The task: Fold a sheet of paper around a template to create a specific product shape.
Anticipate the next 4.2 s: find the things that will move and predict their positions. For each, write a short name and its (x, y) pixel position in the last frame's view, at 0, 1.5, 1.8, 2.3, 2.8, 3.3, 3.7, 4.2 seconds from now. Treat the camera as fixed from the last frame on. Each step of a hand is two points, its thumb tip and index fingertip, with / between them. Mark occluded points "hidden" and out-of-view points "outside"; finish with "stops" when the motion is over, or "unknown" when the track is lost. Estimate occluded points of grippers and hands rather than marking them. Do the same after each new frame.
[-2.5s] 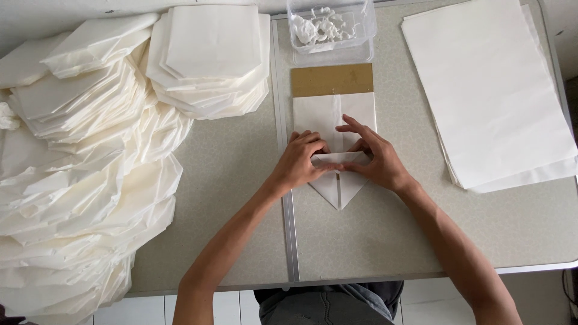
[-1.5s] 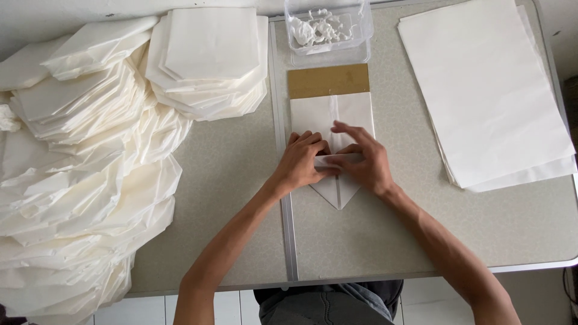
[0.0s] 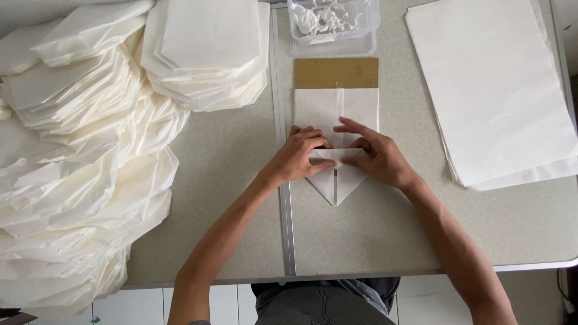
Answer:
left hand: (335, 164)/(329, 151) (338, 161)/(330, 154) (319, 150)/(328, 155) (336, 160)/(333, 148) (325, 180)/(335, 142) (306, 162)/(322, 141) (330, 193)/(324, 141) (345, 214)/(337, 190)
right hand: (346, 160)/(341, 117) (340, 165)/(350, 106) (341, 164)/(350, 108) (343, 163)/(347, 116) (344, 185)/(341, 122) (358, 175)/(352, 122) (341, 194)/(337, 133) (348, 183)/(350, 125)

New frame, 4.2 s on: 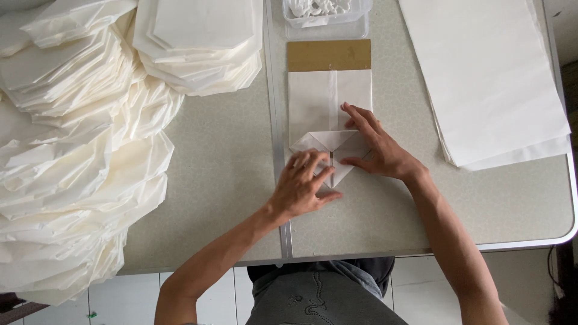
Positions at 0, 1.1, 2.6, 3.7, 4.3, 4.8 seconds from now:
left hand: (341, 195)/(332, 172) (334, 180)/(332, 180) (317, 165)/(310, 163) (319, 155)/(314, 131) (311, 155)/(316, 130) (305, 169)/(315, 142)
right hand: (343, 164)/(345, 105) (350, 161)/(336, 125) (339, 157)/(338, 119) (334, 149)/(346, 110) (348, 158)/(341, 117) (353, 166)/(337, 127)

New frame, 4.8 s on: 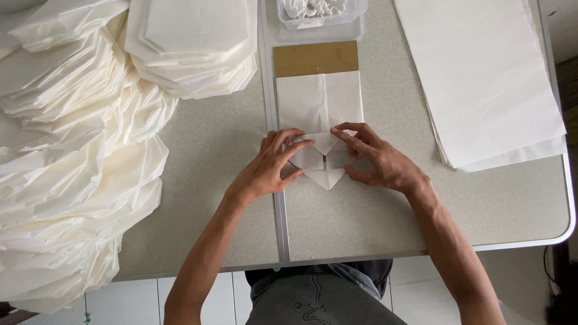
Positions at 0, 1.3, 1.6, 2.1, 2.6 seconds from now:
left hand: (301, 172)/(312, 145) (307, 163)/(309, 159) (321, 164)/(314, 145) (307, 165)/(314, 152) (313, 164)/(316, 156)
right hand: (350, 170)/(333, 131) (333, 160)/(326, 134) (334, 160)/(328, 131) (342, 163)/(335, 126) (330, 165)/(325, 131)

